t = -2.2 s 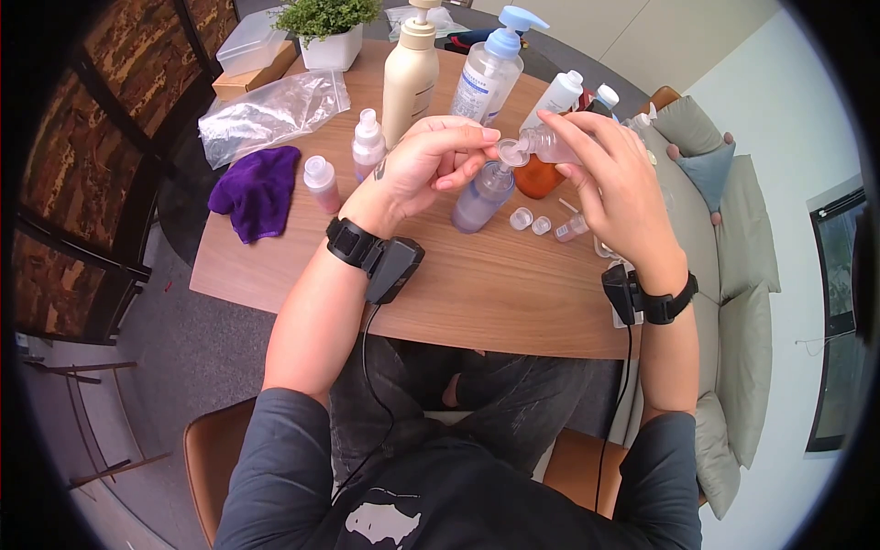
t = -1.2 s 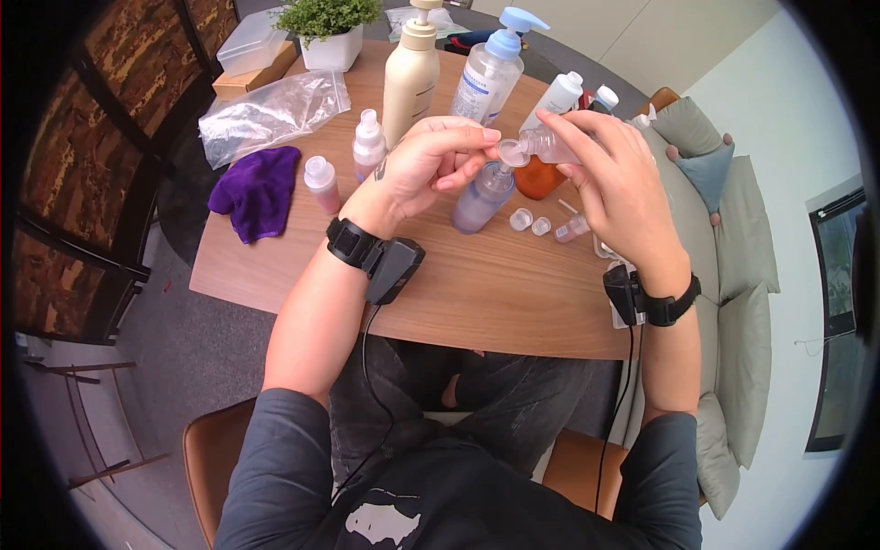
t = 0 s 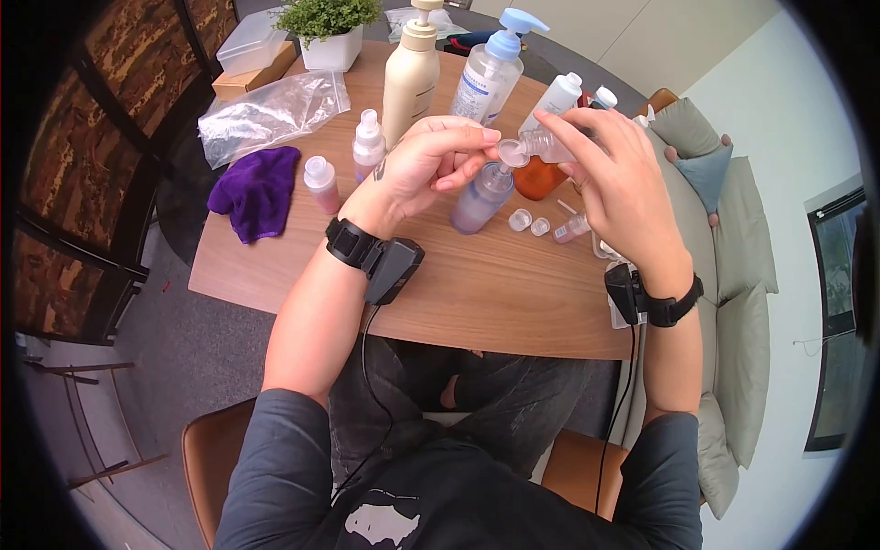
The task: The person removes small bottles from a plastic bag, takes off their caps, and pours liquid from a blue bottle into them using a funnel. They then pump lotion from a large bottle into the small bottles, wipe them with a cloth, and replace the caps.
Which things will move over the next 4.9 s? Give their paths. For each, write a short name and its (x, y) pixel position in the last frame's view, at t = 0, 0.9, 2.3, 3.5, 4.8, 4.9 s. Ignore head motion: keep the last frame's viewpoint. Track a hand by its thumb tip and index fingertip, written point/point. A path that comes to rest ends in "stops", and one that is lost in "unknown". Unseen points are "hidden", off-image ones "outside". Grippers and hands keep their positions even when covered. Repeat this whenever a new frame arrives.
clear plastic bottle with white label: (554, 144) (559, 141) (561, 127) (554, 120) stops
right hand: (588, 162)/(545, 116) (594, 162)/(541, 114) (566, 152)/(531, 114) (561, 119)/(558, 74) (550, 132)/(565, 58) (550, 124)/(568, 54)

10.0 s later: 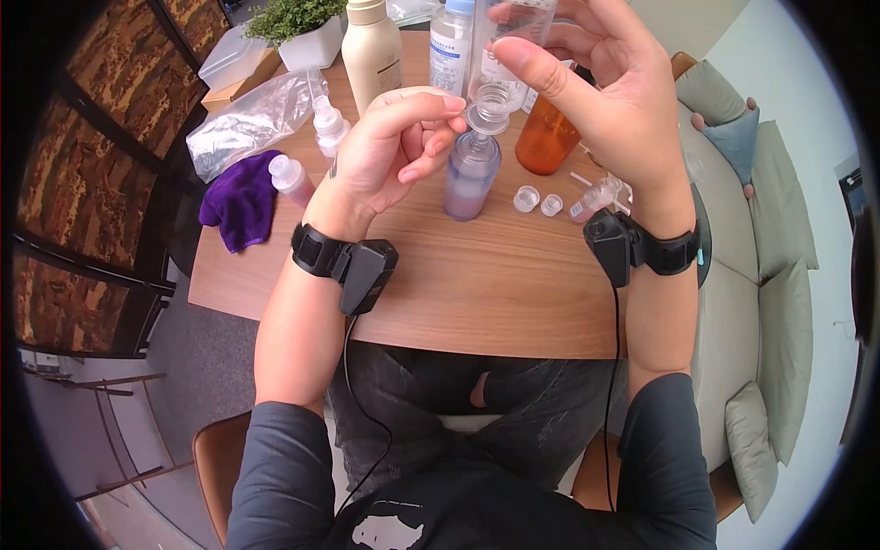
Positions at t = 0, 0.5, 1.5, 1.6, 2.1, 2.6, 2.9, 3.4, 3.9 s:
clear plastic bottle with white label: (509, 45) (506, 47) (505, 47) (507, 47) (505, 48) (513, 55) (539, 66) (558, 108) (569, 92)
right hand: (498, 51)/outside (495, 54)/outside (495, 56)/outside (495, 54)/outside (495, 56)/outside (514, 47)/outside (543, 67)/(539, 2) (581, 130)/(551, 76) (595, 114)/(566, 61)

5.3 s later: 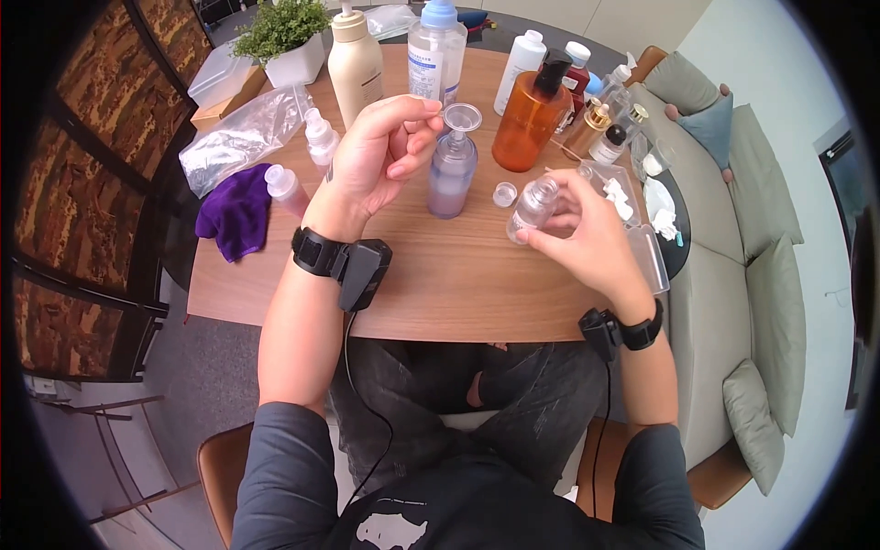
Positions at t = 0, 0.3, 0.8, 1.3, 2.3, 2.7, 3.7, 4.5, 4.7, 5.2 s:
clear plastic bottle with white label: (532, 210) (537, 220) (537, 225) (535, 225) (537, 233) (535, 232) (536, 230) stops
small clear funnel: (462, 118) (453, 112) (458, 117) (462, 118) (461, 137) (468, 140) (461, 138) (457, 136) (446, 127) (565, 105)
left hand: (423, 99)/(434, 122) (415, 96)/(422, 118) (421, 98)/(430, 122) (428, 101)/(435, 125) (435, 113)/(435, 131) (439, 118)/(439, 136) (433, 116)/(435, 131) (423, 110)/(430, 128) (411, 108)/(420, 128) (548, 80)/(554, 100)
right hand: (525, 232)/(540, 183) (526, 244)/(548, 197) (517, 261)/(538, 213) (516, 259)/(536, 215) (523, 258)/(533, 225) (519, 255)/(531, 215) (521, 253)/(531, 207) (523, 253)/(535, 210) (526, 254)/(537, 212) (534, 252)/(546, 214)

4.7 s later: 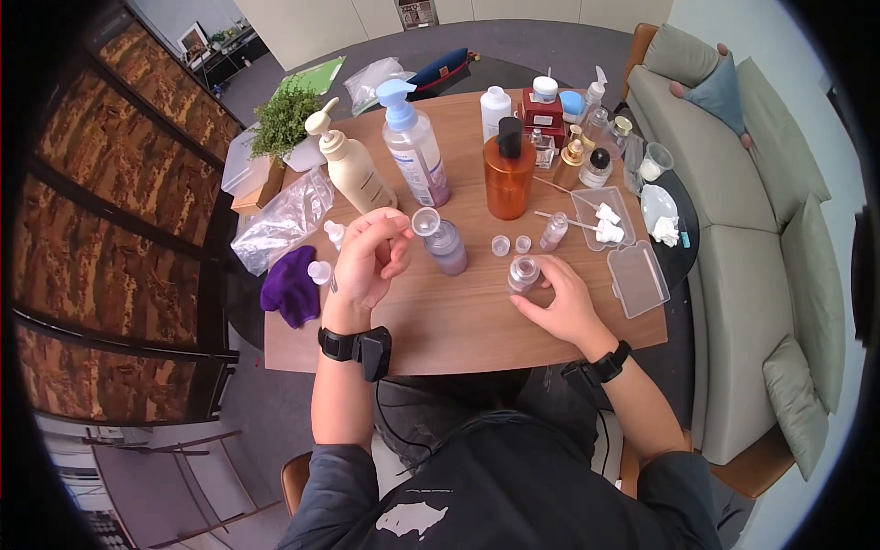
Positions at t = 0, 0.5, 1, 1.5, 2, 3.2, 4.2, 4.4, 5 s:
small clear funnel: (426, 221) (504, 196) (635, 285) (628, 278) stops
white pump head with dip tube: (608, 232) (608, 232) (608, 232) (608, 232) (608, 232) (608, 233) (633, 217) (640, 209) (661, 184)
left hand: (395, 217)/(404, 232) (477, 190)/(488, 202) (636, 271)/(628, 267) (472, 170)/(474, 174) (347, 313)/(351, 308) (455, 265)/(452, 229) (454, 261)/(452, 222) stops
right hand: (518, 299)/(524, 261) (524, 296)/(531, 262) (525, 295)/(529, 264) (525, 292)/(532, 260) (522, 294)/(530, 267) (610, 248)/(615, 220) (622, 229)/(628, 207) (624, 223)/(631, 200) (648, 196)/(654, 181)

